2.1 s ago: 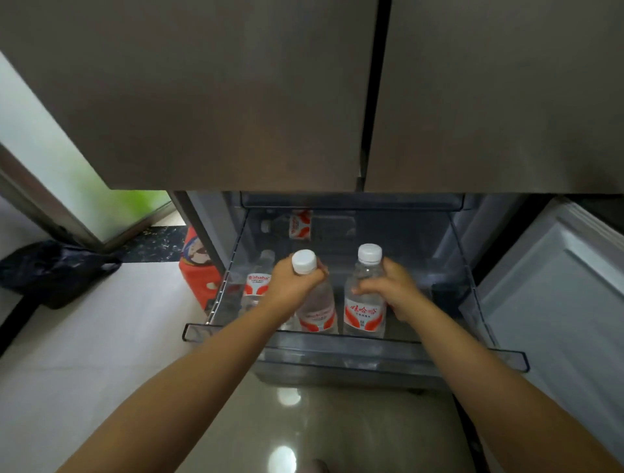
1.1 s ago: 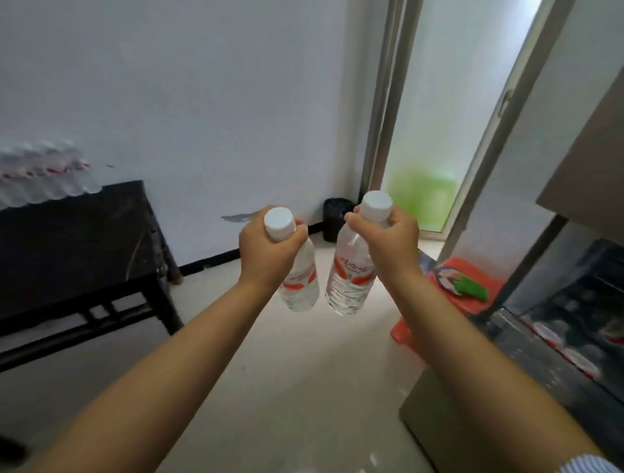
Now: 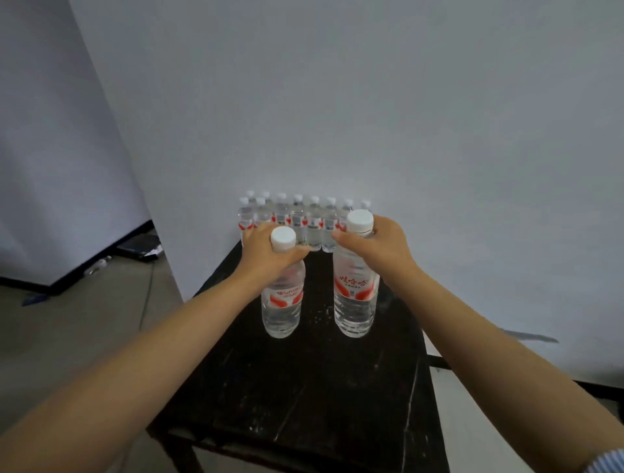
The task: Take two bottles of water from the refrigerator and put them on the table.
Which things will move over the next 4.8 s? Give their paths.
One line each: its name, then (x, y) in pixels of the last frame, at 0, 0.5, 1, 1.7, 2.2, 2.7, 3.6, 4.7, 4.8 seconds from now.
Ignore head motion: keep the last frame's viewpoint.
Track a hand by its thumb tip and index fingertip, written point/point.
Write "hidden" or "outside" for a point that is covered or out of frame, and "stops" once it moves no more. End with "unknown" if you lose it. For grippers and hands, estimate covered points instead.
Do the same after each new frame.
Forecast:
clear water bottle with red label: (283, 290) (250, 213) (268, 215) (276, 224) (276, 224) (277, 224) (268, 212) hidden hidden
clear water bottle with red label: (356, 279) (288, 216) (291, 215) (291, 219) (286, 217) (288, 218) (281, 210) hidden hidden
left hand: (309, 247)/(292, 233) (261, 186)/(257, 180) (280, 195)/(273, 191) (284, 208)/(283, 208) (280, 207)/(283, 207) (278, 208)/(281, 206) (282, 190)/(286, 190) unknown
right hand: (331, 230)/(340, 232) (285, 191)/(297, 198) (289, 202)/(299, 204) (293, 215)/(295, 210) (288, 213)/(291, 206) (288, 211)/(290, 207) (300, 187)/(302, 186) unknown

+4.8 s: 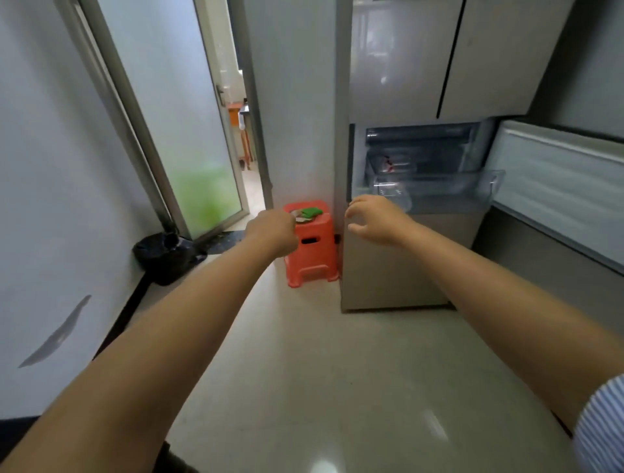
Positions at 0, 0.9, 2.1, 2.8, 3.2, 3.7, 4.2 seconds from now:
clear water bottle with red label: hidden (389, 161) (385, 194) (399, 170) (406, 140) (350, 170) (206, 316)
clear water bottle with red label: hidden (404, 167) (408, 190) (420, 170) (420, 144) (365, 156) (241, 258)
left hand: (285, 232)/(284, 229) (388, 171)/(384, 174) (384, 177)/(378, 182) (408, 163)/(408, 156) (406, 128)/(405, 125) (333, 148)/(331, 144) (164, 277)/(137, 284)
right hand: (348, 224)/(344, 216) (427, 167)/(425, 167) (405, 173)/(406, 171) (418, 156)/(421, 156) (414, 123)/(415, 128) (360, 128)/(357, 134) (207, 228)/(207, 227)

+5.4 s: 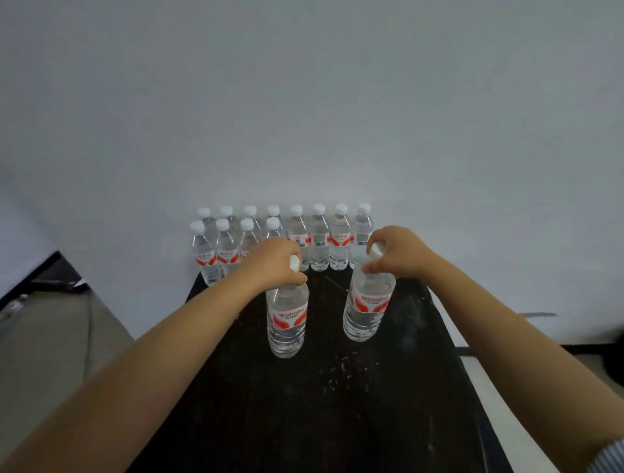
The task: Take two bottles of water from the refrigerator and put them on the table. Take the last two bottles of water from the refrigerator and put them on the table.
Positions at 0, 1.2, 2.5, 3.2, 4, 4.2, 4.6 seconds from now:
clear water bottle with red label: (288, 312) (295, 247) (295, 248) (295, 248) hidden hidden hidden
clear water bottle with red label: (369, 297) (317, 246) (316, 247) (316, 247) hidden hidden hidden
left hand: (306, 275)/(296, 269) (297, 232)/(299, 232) (293, 214)/(297, 211) (441, 287)/(441, 281) unknown
right hand: (358, 265)/(364, 251) (315, 233)/(318, 227) (328, 222)/(331, 211) (513, 329)/(511, 293) unknown

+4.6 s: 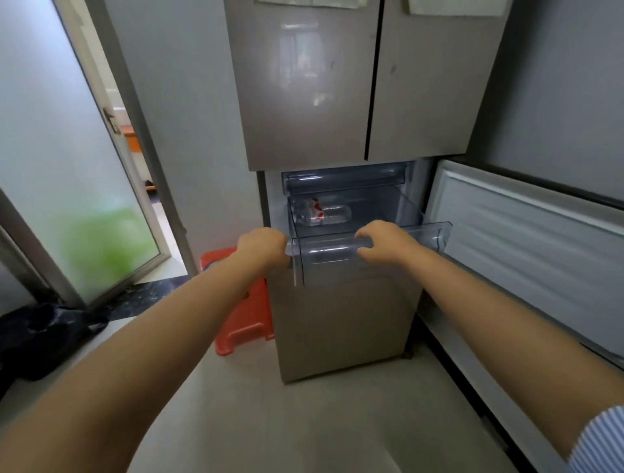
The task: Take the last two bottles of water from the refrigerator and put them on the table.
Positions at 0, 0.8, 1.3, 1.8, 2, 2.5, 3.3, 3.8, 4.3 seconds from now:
clear water bottle with red label: hidden hidden (322, 211) (322, 211) (322, 211) (323, 215) (335, 217) (322, 185) (197, 301)
clear water bottle with red label: (323, 214) (323, 214) (322, 213) (335, 237) (362, 242) (374, 244) (358, 219) (341, 182) (222, 251)
left hand: (281, 253)/(275, 251) (311, 224)/(305, 228) (296, 233)/(292, 226) (299, 221)/(295, 221) (307, 224)/(303, 222) (303, 217)/(296, 215) (328, 206)/(316, 207) (308, 162)/(287, 176) (137, 257)/(113, 282)
right hand: (359, 249)/(353, 233) (340, 217)/(336, 214) (319, 227)/(312, 207) (333, 244)/(321, 226) (353, 245)/(349, 233) (353, 241)/(349, 236) (337, 207)/(340, 202) (319, 165)/(321, 166) (161, 237)/(176, 223)

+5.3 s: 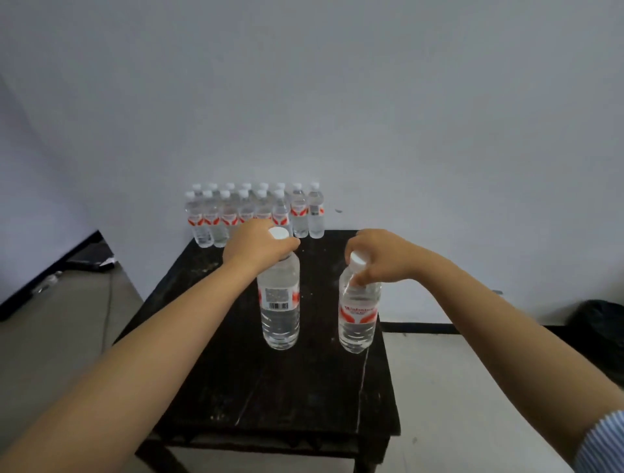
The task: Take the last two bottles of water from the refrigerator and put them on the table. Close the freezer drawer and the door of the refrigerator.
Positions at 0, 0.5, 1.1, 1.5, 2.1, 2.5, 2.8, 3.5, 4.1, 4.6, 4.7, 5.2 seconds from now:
clear water bottle with red label: (279, 295) (265, 216) (296, 207) (296, 214) (297, 215) (295, 212) (292, 204) hidden hidden hidden hidden hidden
clear water bottle with red label: (359, 305) (308, 230) (315, 212) (312, 215) (310, 213) (311, 211) (306, 203) hidden hidden hidden hidden hidden
left hand: (295, 238)/(281, 246) (281, 191)/(272, 194) (306, 189)/(301, 192) (303, 199)/(299, 200) (301, 199)/(298, 199) (297, 193)/(296, 188) (290, 184)/(291, 185) (407, 282)/(424, 284) unknown
right hand: (345, 279)/(344, 260) (310, 215)/(312, 207) (316, 200)/(317, 195) (311, 204)/(312, 199) (310, 201)/(310, 195) (310, 201)/(312, 191) (315, 190)/(318, 187) (459, 332)/(469, 323) unknown

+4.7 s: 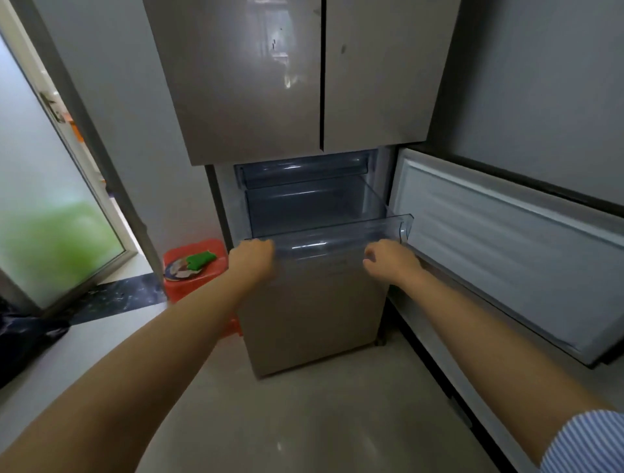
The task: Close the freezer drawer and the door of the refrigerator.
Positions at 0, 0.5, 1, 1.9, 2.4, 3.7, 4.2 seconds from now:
clear plastic freezer drawer: (320, 229) (320, 242) (313, 228) (307, 201) (303, 194) stops
freezer door with white inner lining: (512, 254) (512, 254) (512, 254) (512, 254) (512, 254) (368, 277) (327, 234)
left hand: (268, 260)/(265, 250) (297, 245)/(301, 247) (292, 211)/(291, 223) (285, 211)/(276, 194) (370, 200)/(364, 201) (422, 256)/(388, 230) (287, 212)/(271, 190)
right hand: (365, 257)/(366, 257) (351, 232)/(349, 233) (344, 209)/(341, 211) (323, 197)/(321, 193) (426, 180)/(418, 184) (437, 239)/(412, 221) (345, 214)/(322, 193)

